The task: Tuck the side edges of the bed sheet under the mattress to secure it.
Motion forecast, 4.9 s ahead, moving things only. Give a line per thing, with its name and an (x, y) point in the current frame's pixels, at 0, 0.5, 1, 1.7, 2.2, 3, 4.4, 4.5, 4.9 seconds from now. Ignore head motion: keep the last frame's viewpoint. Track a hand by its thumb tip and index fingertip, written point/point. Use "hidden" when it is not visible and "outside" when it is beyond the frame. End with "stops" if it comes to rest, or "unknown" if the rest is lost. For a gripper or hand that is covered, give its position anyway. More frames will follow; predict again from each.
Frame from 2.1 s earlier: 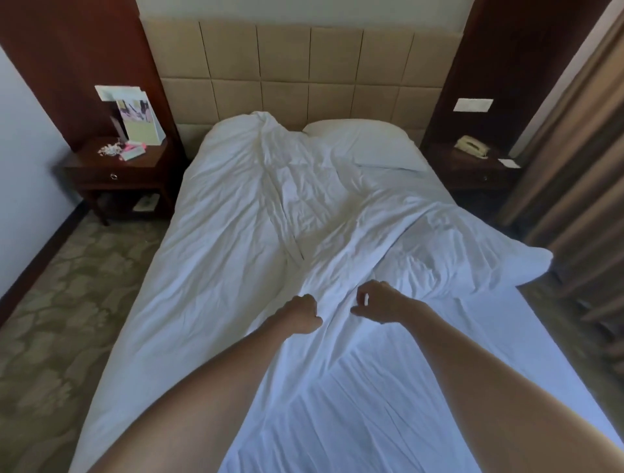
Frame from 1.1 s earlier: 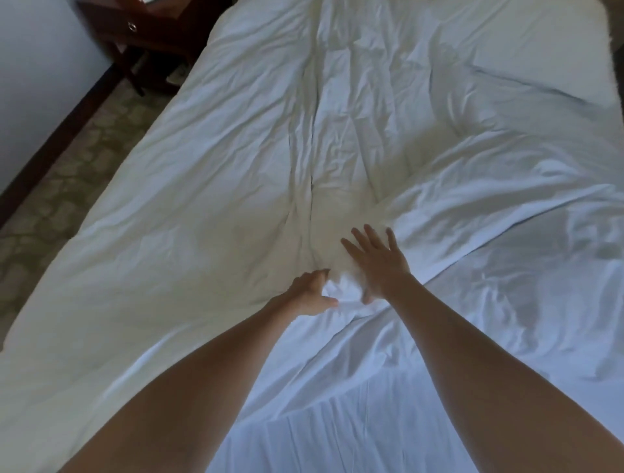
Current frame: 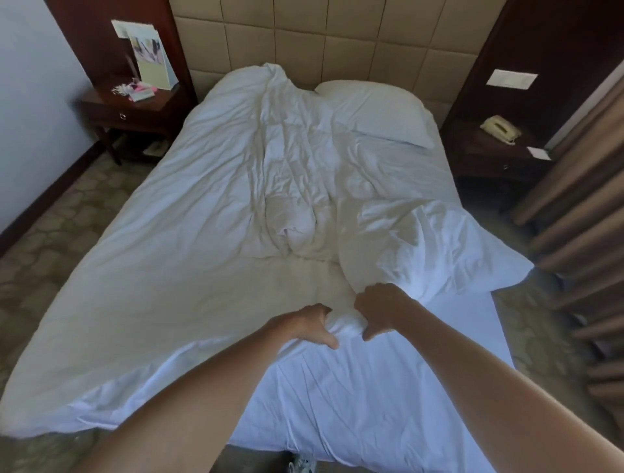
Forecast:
white duvet: (268, 234) (253, 290) (258, 248) (258, 248) (258, 248) (362, 250) (515, 215) (524, 224) (582, 261)
left hand: (339, 348)/(329, 326) (355, 467)/(359, 436) (409, 429)/(417, 434) (454, 335)/(455, 337) (442, 271)/(447, 272) (436, 304)/(422, 294) (544, 357)/(519, 374) (566, 387)/(544, 409) outside
right hand: (364, 338)/(360, 308) outside/(377, 413) (487, 450)/(478, 447) (519, 346)/(523, 347) (497, 274)/(498, 274) (458, 306)/(449, 300) (543, 334)/(516, 321) (570, 360)/(536, 347) outside/(623, 417)

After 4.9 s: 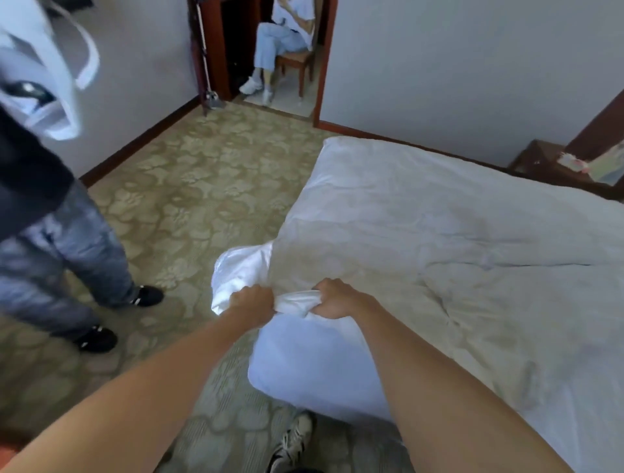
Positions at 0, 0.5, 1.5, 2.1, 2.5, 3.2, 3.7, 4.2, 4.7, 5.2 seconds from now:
white duvet: (449, 268) (443, 312) (427, 253) (427, 253) (427, 253) (427, 253) (418, 250) (459, 245) (516, 261) (598, 300)
left hand: (281, 304)/(264, 299) (243, 393)/(250, 366) (593, 448)/(580, 435) (570, 332)/(568, 328) (549, 289)/(537, 283) (465, 270)/(439, 249) (477, 268)/(469, 266) (529, 273)/(512, 270) outside/(622, 303) outside
right hand: (312, 310)/(314, 298) (310, 401)/(307, 379) outside outside (618, 276)/(612, 282) (485, 263)/(466, 248) (462, 250)/(444, 244) (538, 261)/(535, 251) outside outside

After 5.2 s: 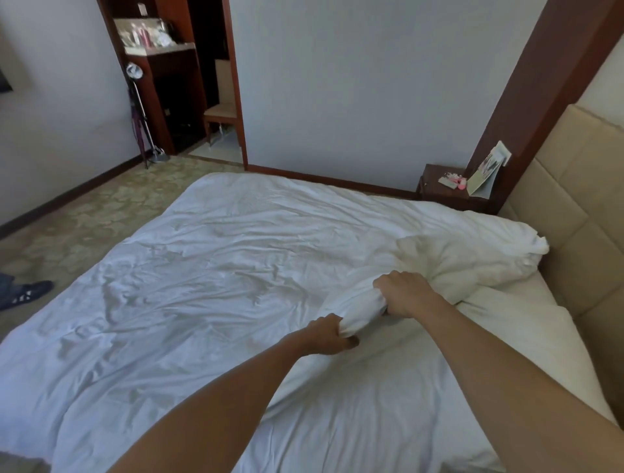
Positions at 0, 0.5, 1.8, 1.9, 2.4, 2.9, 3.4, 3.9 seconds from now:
white duvet: (253, 283) (264, 337) (302, 307) (302, 307) (302, 307) (302, 307) (327, 317) (373, 306)
left hand: (358, 341)/(341, 328) outside outside (545, 472)/(532, 471) (437, 391)/(427, 387) (426, 409)/(384, 378) (481, 431)/(469, 408) (593, 463)/(569, 423)
right hand: (383, 306)/(381, 291) (482, 431)/(473, 415) outside outside (493, 396)/(480, 384) (442, 426)/(425, 382) (471, 403)/(456, 378) (562, 396)/(568, 386)

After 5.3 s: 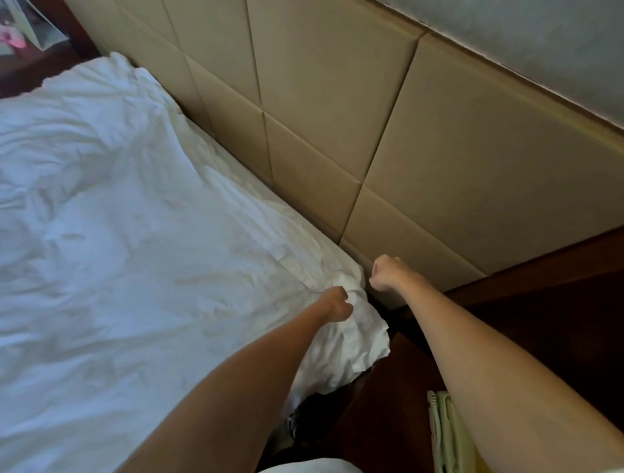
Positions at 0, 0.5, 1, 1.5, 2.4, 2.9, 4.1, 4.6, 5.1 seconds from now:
white duvet: (127, 263) (127, 263) (122, 216) (167, 215) (241, 280) (223, 290) outside outside outside
left hand: (347, 304)/(340, 294) (260, 259)/(251, 246) (286, 211)/(276, 199) (324, 234)/(325, 218) (325, 343)/(333, 303) (348, 364)/(336, 321) outside/(256, 432) outside (20, 462)/(29, 452)
right hand: (373, 279)/(375, 277) (282, 255)/(275, 248) (295, 249)/(306, 225) (332, 234)/(334, 227) (351, 315)/(365, 282) (340, 334)/(350, 329) (291, 393)/(299, 351) outside/(213, 465) outside/(18, 311)

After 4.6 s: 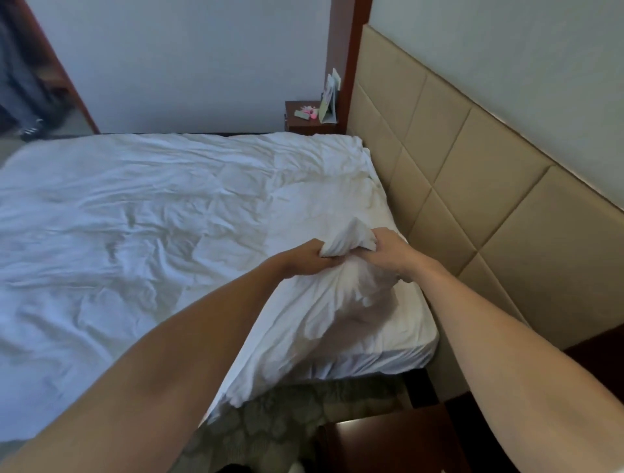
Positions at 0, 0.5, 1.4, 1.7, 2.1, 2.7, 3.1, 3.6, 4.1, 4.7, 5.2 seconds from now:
white duvet: (171, 249) (159, 217) (241, 153) (273, 124) (203, 235) (203, 235) (203, 235) (203, 235) (34, 235) outside outside
left hand: (343, 259)/(339, 263) (272, 226)/(265, 232) (283, 152)/(287, 154) (321, 106)/(325, 107) (319, 165)/(321, 162) (199, 198)/(201, 201) (59, 247)/(65, 250) outside outside outside outside
right hand: (349, 246)/(354, 252) (329, 163)/(329, 171) (349, 146)/(349, 149) (383, 116)/(385, 122) (357, 166)/(356, 169) (238, 178)/(237, 182) (99, 217)/(104, 222) (17, 259)/(21, 259) (17, 304)/(4, 290) outside outside

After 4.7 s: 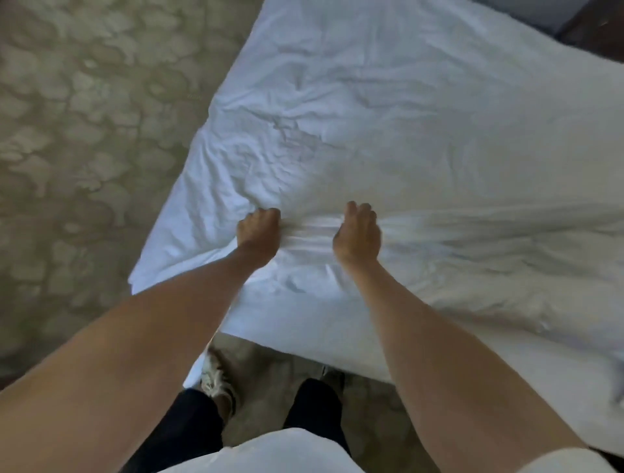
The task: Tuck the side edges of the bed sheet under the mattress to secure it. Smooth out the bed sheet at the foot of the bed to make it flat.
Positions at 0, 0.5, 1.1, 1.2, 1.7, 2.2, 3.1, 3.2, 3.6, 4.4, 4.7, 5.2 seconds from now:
white duvet: (409, 176) (449, 136) (365, 67) (361, 50) (354, 33) outside (457, 127) stops
left hand: (265, 226)/(272, 217) (306, 141)/(321, 145) (294, 146)/(292, 144) (274, 151)/(272, 152) (278, 141)/(282, 151) (228, 58)/(254, 69) outside outside outside outside outside outside
right hand: (350, 231)/(350, 211) (295, 145)/(322, 152) (267, 134)/(311, 145) (248, 130)/(293, 140) (200, 152)/(215, 177) (185, 45)/(211, 62) outside outside outside outside outside outside

